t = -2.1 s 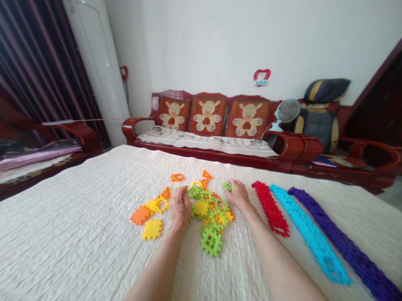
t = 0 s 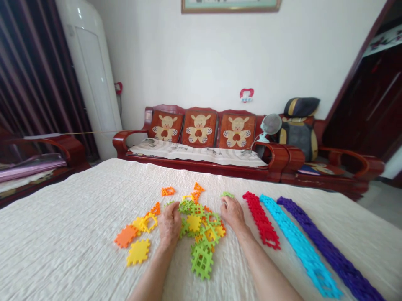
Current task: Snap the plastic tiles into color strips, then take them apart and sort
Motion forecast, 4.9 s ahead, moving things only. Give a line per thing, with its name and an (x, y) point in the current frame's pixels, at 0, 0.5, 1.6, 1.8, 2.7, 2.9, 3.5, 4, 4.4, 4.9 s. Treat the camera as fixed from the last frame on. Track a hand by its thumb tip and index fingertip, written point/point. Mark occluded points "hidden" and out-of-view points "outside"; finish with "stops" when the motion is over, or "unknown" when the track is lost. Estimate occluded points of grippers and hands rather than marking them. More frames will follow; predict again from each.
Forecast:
green cutout tile: hidden hidden hidden (201, 209) (224, 205) (224, 205) (233, 196) stops
right hand: (225, 205)/(221, 200) (221, 200)/(216, 192) (222, 202)/(214, 195) (204, 209)/(202, 204) (230, 202)/(226, 202) (229, 207)/(227, 199) (237, 201)/(233, 190) (238, 203)/(233, 194) (235, 202)/(230, 191) (217, 222)/(211, 211)

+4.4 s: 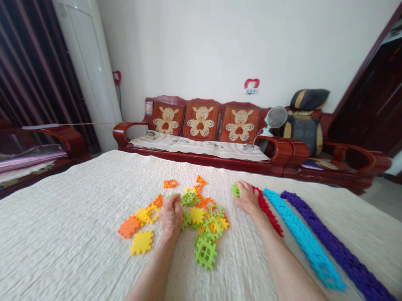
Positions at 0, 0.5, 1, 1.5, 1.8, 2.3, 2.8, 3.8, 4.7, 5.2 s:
green frame tile: (215, 209) (214, 208) (230, 190) (237, 192) hidden hidden hidden hidden hidden hidden
green frame tile: hidden hidden hidden (203, 199) (235, 182) (239, 193) stops
left hand: (176, 200)/(179, 196) (177, 201)/(180, 196) (177, 201)/(180, 196) (184, 199)/(188, 198) (184, 200)/(187, 198) (184, 200)/(187, 199) (184, 200)/(187, 199) (184, 226)/(188, 214) (177, 237)/(186, 229) (191, 228)/(201, 221)
right hand: (238, 195)/(233, 184) (220, 214)/(214, 203) (232, 198)/(229, 186) (209, 205)/(204, 193) (236, 190)/(235, 178) (245, 201)/(240, 189) (247, 204)/(240, 191) (250, 244)/(239, 234) (249, 244)/(241, 236) (249, 243)/(242, 237)

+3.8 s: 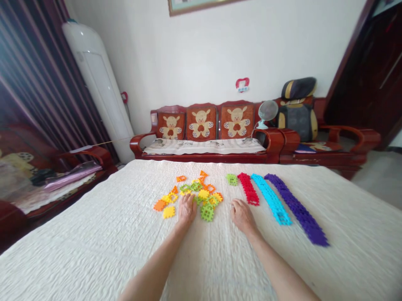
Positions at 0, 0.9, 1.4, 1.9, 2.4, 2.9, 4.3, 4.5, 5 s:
green arch-window tile: hidden hidden (223, 206) (223, 206) (223, 206) (225, 207) (230, 198) (230, 197) (231, 202)
left hand: (194, 202)/(196, 195) (190, 208)/(195, 203) (198, 203)/(204, 198) unknown
right hand: (236, 207)/(230, 203) (235, 208)/(231, 204) (235, 207)/(231, 205) (235, 207)/(231, 205) (234, 207)/(230, 204) (226, 214)/(222, 202) (236, 198)/(233, 196) (236, 202)/(231, 197) (229, 208)/(233, 198)

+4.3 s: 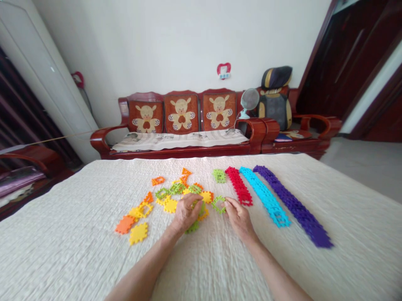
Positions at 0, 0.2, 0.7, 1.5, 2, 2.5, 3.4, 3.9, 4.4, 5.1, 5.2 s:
green arch-window tile: (220, 204) (220, 203) (221, 209) (219, 210) (221, 190) (219, 180) (215, 180) stops
green lattice tile: hidden hidden hidden hidden hidden hidden (192, 190) (194, 190) (209, 184) (218, 201) (218, 201)
left hand: (200, 201)/(203, 198) (196, 200)/(201, 197) (189, 196)/(192, 193) (190, 197)/(193, 193) (190, 197)/(194, 193) (190, 197)/(194, 193) (173, 192)/(178, 186) (174, 193)/(179, 186) (178, 192)/(181, 187) stops
right hand: (227, 202)/(223, 199) (228, 207)/(221, 201) (219, 215)/(223, 201) (227, 217)/(218, 206) (227, 197)/(221, 187) (225, 186)/(220, 177) (204, 194)/(193, 184) (200, 195)/(189, 187) (215, 189)/(206, 182) (217, 205)/(213, 196) (218, 205)/(213, 198)

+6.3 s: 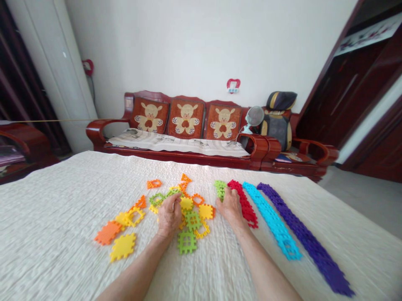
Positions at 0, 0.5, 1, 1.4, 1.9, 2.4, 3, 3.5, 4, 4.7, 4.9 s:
green four-pane window tile: (193, 221) (191, 220) (193, 217) (214, 206) (221, 212) (221, 213) (222, 200) (225, 201) stops
left hand: (177, 202)/(180, 195) (167, 199)/(172, 193) (168, 199)/(173, 193) (169, 199)/(174, 193) (170, 200)/(175, 193) (170, 200)/(175, 193) (171, 200)/(175, 193) (169, 199)/(174, 191) (189, 210)/(191, 202) (182, 208)/(184, 204) (177, 201)/(182, 196)
right hand: (220, 197)/(222, 190) (198, 215)/(192, 205) (197, 225)/(187, 208) (213, 211)/(213, 196) (221, 215)/(220, 204) (231, 221)/(215, 206) (230, 208)/(218, 195) (219, 215)/(208, 204) (212, 220)/(201, 211) (212, 221)/(201, 214) (212, 221)/(201, 214)

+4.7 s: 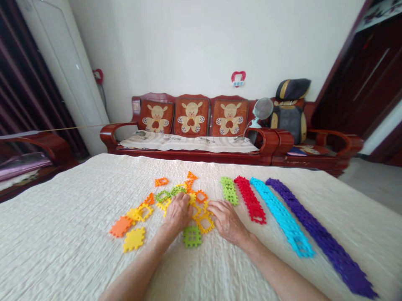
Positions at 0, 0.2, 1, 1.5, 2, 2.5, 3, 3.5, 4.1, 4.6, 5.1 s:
solid green tile: hidden hidden (199, 208) (204, 211) (209, 217) (230, 201) (230, 202) (230, 202) (230, 202) hidden hidden
green four-pane window tile: (192, 237) (192, 237) (192, 237) (192, 237) (192, 237) (192, 237) (192, 237) (192, 237) (193, 236) (215, 205) (232, 203)
solid yellow tile: (190, 199) (188, 199) (174, 199) (174, 199) (174, 199) hidden hidden hidden hidden hidden hidden
left hand: (188, 205)/(190, 201) (183, 198)/(187, 193) (196, 206)/(198, 192) (201, 208)/(202, 196) (205, 213)/(208, 200) (194, 199)/(195, 192) (187, 194)/(189, 188) (168, 189)/(170, 184) (179, 201)/(181, 192) stops
right hand: (217, 217)/(206, 210) (218, 217)/(206, 210) (211, 218)/(201, 209) (205, 223)/(203, 212) (210, 221)/(209, 207) (229, 205)/(235, 195) (229, 205)/(235, 190) (213, 215)/(205, 204) (196, 250)/(186, 230) (219, 213)/(212, 200) (236, 211)/(229, 198)

